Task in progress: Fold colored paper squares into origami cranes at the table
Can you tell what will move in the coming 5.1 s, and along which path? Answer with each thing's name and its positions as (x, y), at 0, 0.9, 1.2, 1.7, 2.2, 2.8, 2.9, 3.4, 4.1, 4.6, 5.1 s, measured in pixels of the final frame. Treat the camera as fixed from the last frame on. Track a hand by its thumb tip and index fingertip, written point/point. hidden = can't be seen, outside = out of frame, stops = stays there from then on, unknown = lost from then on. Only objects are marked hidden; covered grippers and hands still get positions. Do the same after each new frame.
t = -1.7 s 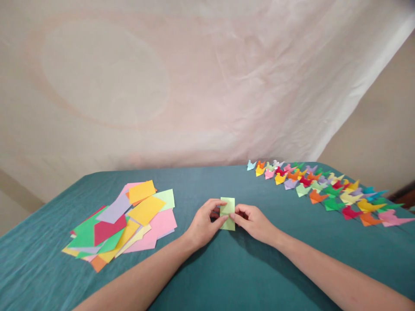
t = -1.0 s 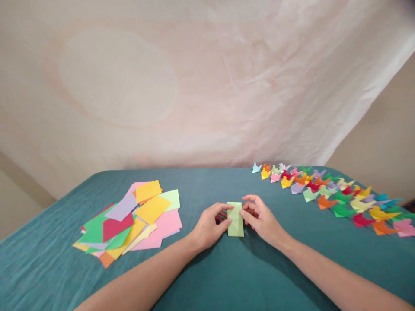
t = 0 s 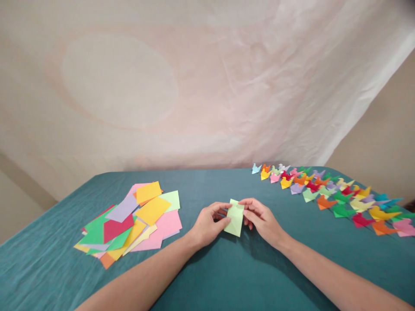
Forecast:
left hand: (230, 221)/(232, 209) (229, 222)/(234, 209) (229, 222)/(234, 209) (231, 220)/(232, 209) (229, 215)/(232, 210) (229, 215)/(231, 209) (229, 215)/(231, 209) (232, 217)/(232, 212) (234, 219)/(236, 215) (232, 217)/(233, 218) (230, 212)/(228, 213)
right hand: (243, 211)/(240, 207) (243, 212)/(240, 206) (243, 212)/(241, 206) (243, 212)/(241, 207) (241, 216)/(239, 207) (241, 219)/(238, 207) (241, 218)/(238, 207) (241, 215)/(240, 210) (240, 213)/(238, 215) (241, 215)/(237, 217) (245, 210)/(239, 212)

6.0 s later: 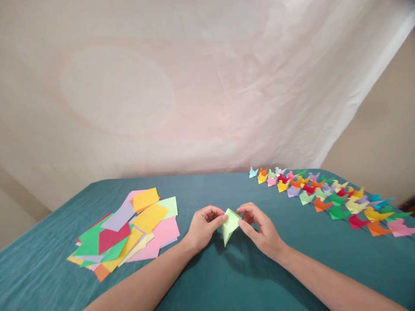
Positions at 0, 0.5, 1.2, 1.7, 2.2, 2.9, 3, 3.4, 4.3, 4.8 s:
left hand: (228, 217)/(224, 218) (230, 221)/(228, 216) (230, 221)/(229, 222) (228, 220)/(229, 219) (228, 222)/(229, 220) (228, 221)/(228, 221) (228, 221)/(228, 221) (226, 219)/(227, 220) (229, 222)/(231, 224) (230, 223)/(231, 225)
right hand: (241, 222)/(239, 215) (237, 221)/(236, 224) (240, 217)/(240, 220) (240, 220)/(239, 223) (243, 221)/(241, 222) (244, 224)/(239, 224) (244, 224)/(239, 223) (245, 222)/(241, 222) (245, 222)/(243, 224) (243, 224)/(243, 227)

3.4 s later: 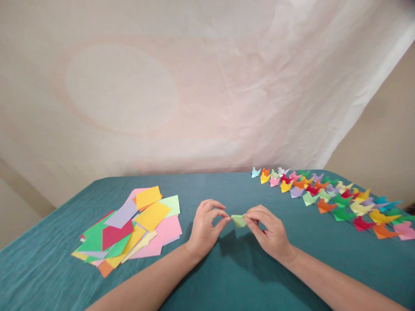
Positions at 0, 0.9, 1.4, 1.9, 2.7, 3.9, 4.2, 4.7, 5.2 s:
light green origami paper: (239, 220) (238, 221) (238, 225) (240, 229) (240, 232) (234, 227) (233, 228) (238, 232) (240, 225)
left hand: (229, 218)/(230, 219) (232, 222)/(234, 223) (233, 222)/(234, 225) (235, 225)/(236, 228) (236, 224)/(236, 229) (230, 218)/(230, 224) (231, 219)/(229, 226) (235, 222)/(234, 229) (233, 220)/(234, 225)
right hand: (248, 221)/(244, 222) (247, 222)/(246, 224) (246, 223)/(246, 226) (244, 222)/(245, 228) (241, 223)/(243, 230) (242, 219)/(247, 234) (240, 220)/(240, 231) (239, 218)/(237, 223) (244, 211)/(240, 210)

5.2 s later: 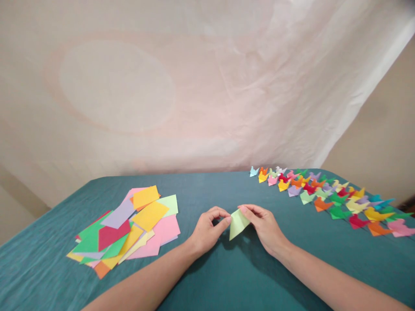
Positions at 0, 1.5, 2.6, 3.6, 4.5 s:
light green origami paper: (238, 224) (232, 217) (233, 221) (235, 224) (235, 228)
left hand: (231, 219)/(233, 224) (229, 218)/(232, 212) (231, 219)/(233, 217) (233, 222)/(234, 223) (229, 222)/(227, 218)
right hand: (242, 210)/(238, 209) (240, 214)/(236, 216) (238, 218)/(233, 220) (236, 219)/(233, 224) (236, 218)/(235, 226)

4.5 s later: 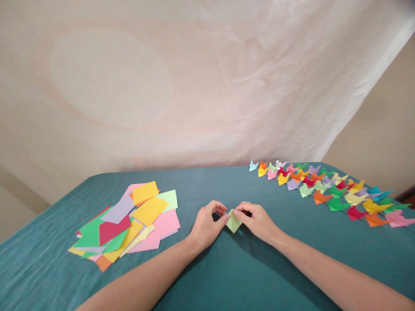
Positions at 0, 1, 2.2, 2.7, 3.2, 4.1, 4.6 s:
left hand: (228, 215)/(226, 212) (225, 224)/(235, 222) (208, 231)/(237, 234) (208, 229)/(233, 234) (219, 227)/(231, 226) (226, 235)/(235, 228) (226, 237)/(234, 229)
right hand: (235, 212)/(234, 219) (234, 213)/(237, 215) (238, 216)/(236, 214) (237, 218)/(228, 215) (235, 220)/(230, 216) (238, 220)/(230, 215) (240, 220)/(232, 217)

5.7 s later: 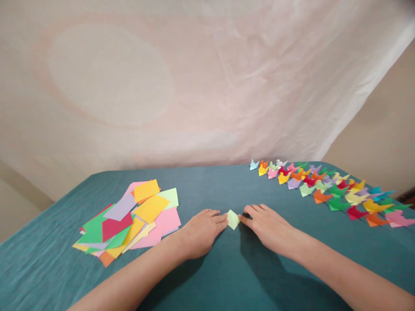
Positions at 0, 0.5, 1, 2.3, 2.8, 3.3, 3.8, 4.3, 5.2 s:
left hand: (217, 234)/(232, 226) (217, 233)/(232, 227) (216, 237)/(232, 225) (220, 235)/(229, 231) (228, 236)/(231, 229) (238, 237)/(234, 225) (231, 225)/(234, 221) stops
right hand: (250, 221)/(242, 221) (243, 221)/(229, 217) (256, 232)/(231, 227) (241, 222)/(232, 221) (247, 224)/(237, 225) (243, 222)/(231, 218) (243, 221)/(231, 218) (243, 218)/(235, 217) (244, 219)/(237, 218)

